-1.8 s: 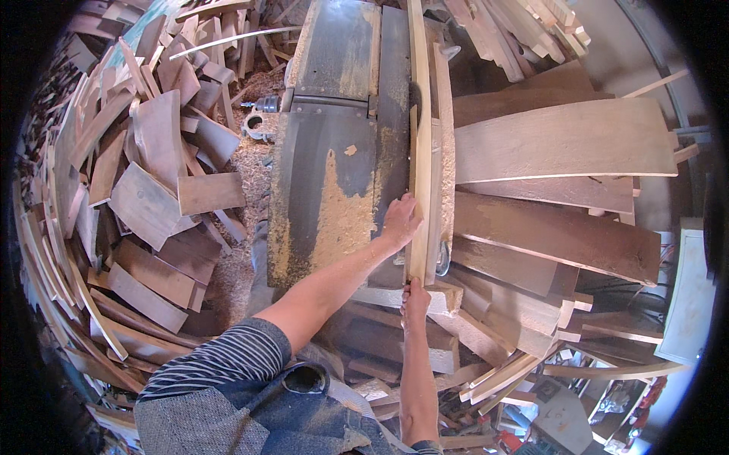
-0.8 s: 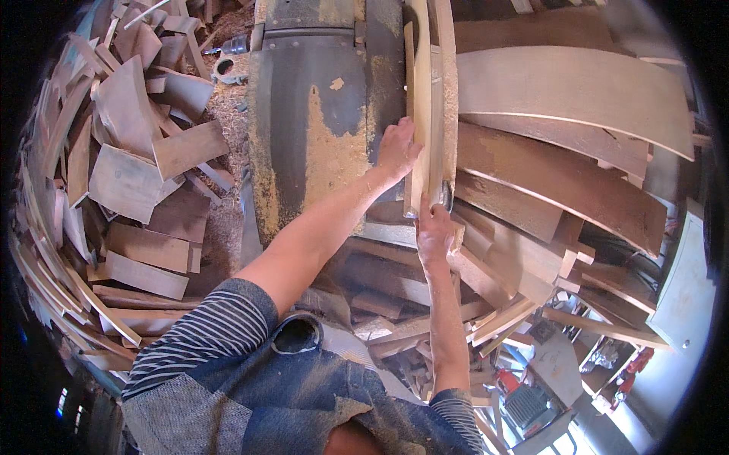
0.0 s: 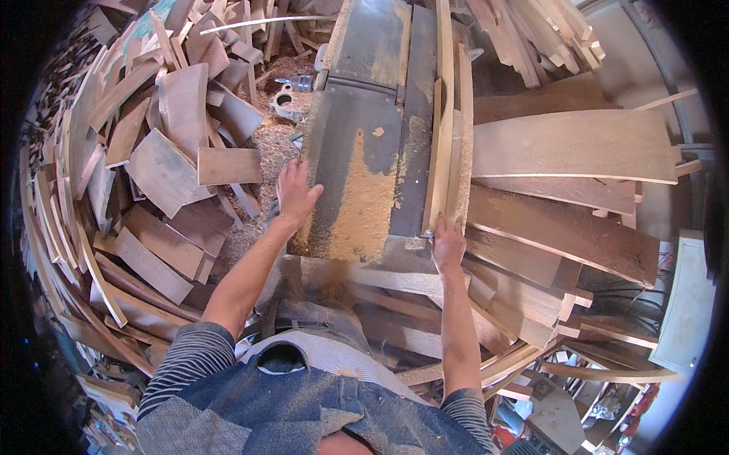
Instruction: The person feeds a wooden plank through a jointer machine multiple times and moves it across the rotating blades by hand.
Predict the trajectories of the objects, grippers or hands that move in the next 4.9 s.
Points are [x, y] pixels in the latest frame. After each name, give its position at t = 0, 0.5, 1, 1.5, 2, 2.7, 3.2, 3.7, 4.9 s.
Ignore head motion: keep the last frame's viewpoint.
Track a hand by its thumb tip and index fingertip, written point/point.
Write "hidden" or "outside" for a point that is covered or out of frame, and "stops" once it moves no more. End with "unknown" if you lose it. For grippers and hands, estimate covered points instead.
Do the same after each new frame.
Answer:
long pale wooden plank: [445, 91] [444, 78] [445, 71] [447, 72] [446, 64] [447, 60] [446, 55] [444, 49] [419, 86]
left hand: [319, 189]/[306, 164] [325, 207]/[297, 180] [323, 207]/[296, 180] [322, 208]/[295, 182] [321, 209]/[295, 183] [320, 212]/[295, 187] [321, 213]/[295, 188] [321, 215]/[297, 192] [360, 154]/[354, 147]
right hand: [438, 233]/[442, 215] [438, 220]/[445, 197] [440, 204]/[446, 180] [441, 190]/[447, 167] [439, 179]/[447, 155] [441, 162]/[448, 138] [443, 153]/[449, 130] [444, 139]/[450, 116] [360, 248]/[384, 235]

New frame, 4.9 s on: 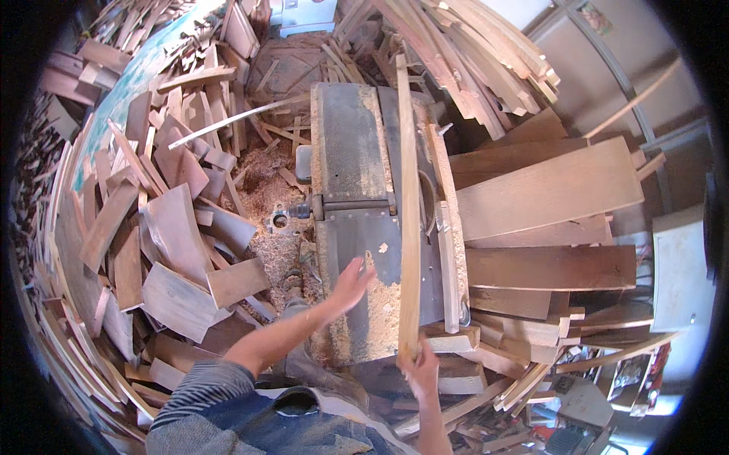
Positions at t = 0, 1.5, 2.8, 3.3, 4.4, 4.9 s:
long pale wooden plank: [409, 199] outside hidden hidden hidden hidden
long pale wooden plank: hidden hidden [130, 389] [130, 366] [112, 348] [187, 367]
short wide pinkish board: hidden hidden [76, 360] [76, 360] [91, 367] [113, 342]
left hand: [372, 272]/[362, 260] outside [161, 403]/[150, 407] [187, 408]/[182, 412] [156, 373]/[171, 356] [133, 341]/[146, 335]
right hand: [399, 354]/[412, 336] outside [365, 399]/[363, 393] [313, 365]/[311, 354] [205, 384]/[207, 386] [359, 423]/[357, 407]

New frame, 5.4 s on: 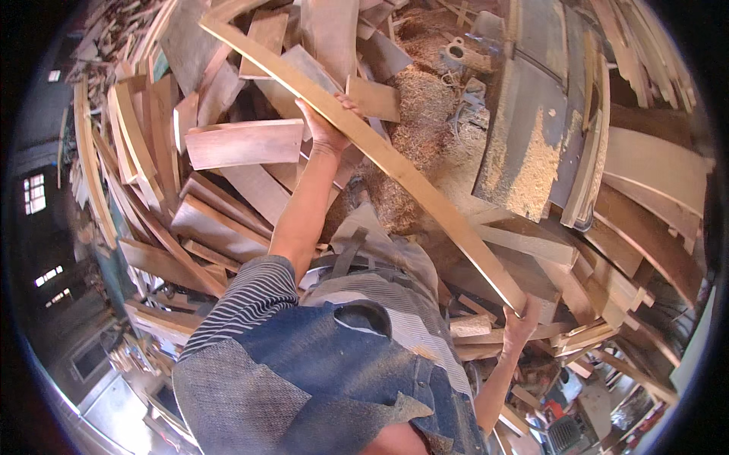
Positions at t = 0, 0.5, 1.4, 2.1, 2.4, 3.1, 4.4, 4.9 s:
long pale wooden plank: [382, 154] [407, 147] [503, 168] [501, 161] [509, 179] [495, 212] [498, 182] [503, 165]
left hand: [293, 102]/[337, 98] [373, 129]/[421, 141] [499, 213]/[488, 216] [501, 210]/[492, 211] [512, 236]/[504, 224] [488, 276]/[475, 277] [514, 202]/[512, 175] [519, 172]/[517, 146]
right hand: [508, 308]/[524, 295] [483, 338]/[500, 328] [464, 324]/[481, 321] [470, 307]/[486, 303] [446, 326]/[461, 322] [429, 341]/[443, 337] [435, 327]/[445, 321] [444, 309]/[450, 303]

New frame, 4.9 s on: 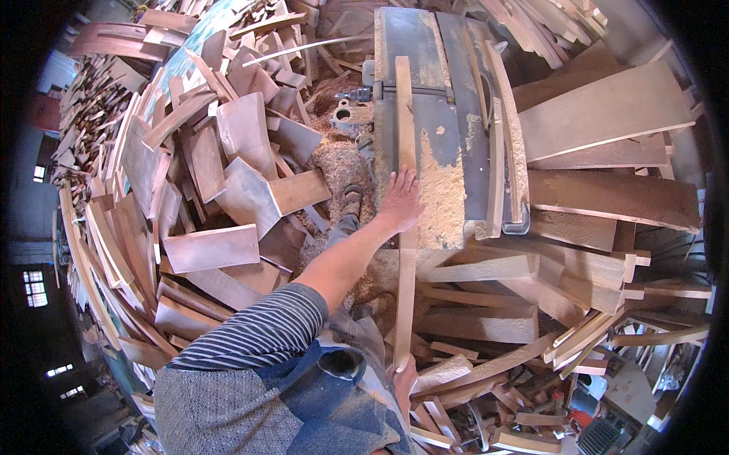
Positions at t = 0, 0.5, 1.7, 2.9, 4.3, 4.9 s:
long pale wooden plank: [407, 205] [405, 172] [403, 117] [406, 103] [398, 38] [399, 30]
left hand: [425, 204]/[415, 180] [419, 159]/[409, 137] [415, 65]/[405, 51] [417, 81]/[411, 67] [341, 229]/[331, 222] [338, 217]/[328, 211]
right hand: [398, 361]/[404, 354] [395, 335]/[406, 322] [399, 222]/[411, 183] [397, 210]/[414, 190] [405, 97]/[417, 83] [406, 69]/[416, 58]

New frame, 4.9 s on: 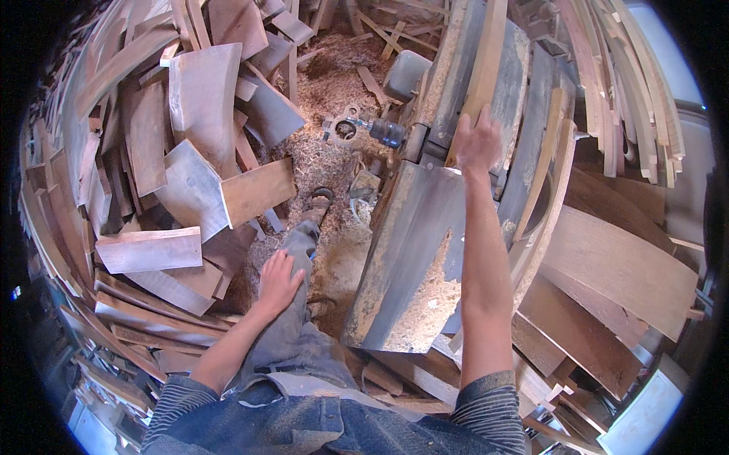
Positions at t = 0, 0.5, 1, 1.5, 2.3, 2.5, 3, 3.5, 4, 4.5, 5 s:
long pale wooden plank: [489, 55] [496, 42] [464, 251] [403, 353] [404, 339] [391, 334] [361, 334] [365, 326] [373, 298] [383, 279] [398, 251]
left hand: [302, 274]/[292, 261] [410, 297]/[410, 280] [330, 369]/[329, 361] [413, 309]/[415, 308] [401, 351]/[405, 349] [392, 358]/[390, 350] [364, 359]/[358, 336] [401, 319]/[396, 293] [413, 291]/[410, 264] [429, 252]/[427, 220] [446, 205]/[446, 172]
right hand: [466, 117]/[487, 107] [477, 126]/[495, 113] [413, 364]/[402, 351] [358, 446]/[348, 434] [340, 433]/[340, 418] [330, 426]/[337, 415] [318, 427]/[328, 423] [322, 419]/[333, 414] [320, 410]/[333, 403] [323, 404]/[340, 395] [325, 390]/[345, 380]

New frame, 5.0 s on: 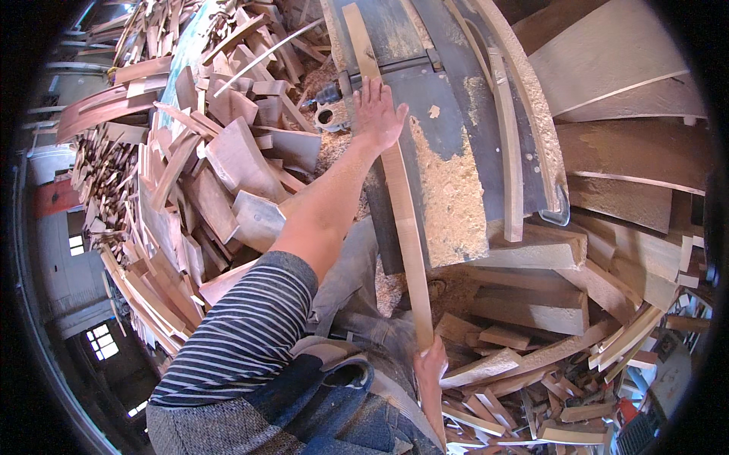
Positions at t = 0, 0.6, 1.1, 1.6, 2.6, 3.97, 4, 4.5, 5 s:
long pale wooden plank: [393, 165] [389, 138] [380, 118] [393, 106] [381, 93] [360, 26] [359, 24] outside [360, 36]
left hand: [403, 106]/[383, 85] [391, 57]/[374, 41] [383, 43]/[373, 28] [408, 90]/[398, 75] [387, 56]/[376, 41] [342, 228]/[333, 223] [341, 228]/[332, 223] [341, 221]/[331, 216] [357, 185]/[371, 180]
right hand: [418, 353]/[435, 335] [415, 321]/[428, 286] [412, 256]/[416, 211] [398, 155]/[398, 117] [406, 214]/[412, 189] [376, 66]/[382, 49] [376, 63]/[382, 46] [371, 28]/[376, 13] [391, 100]/[396, 89]

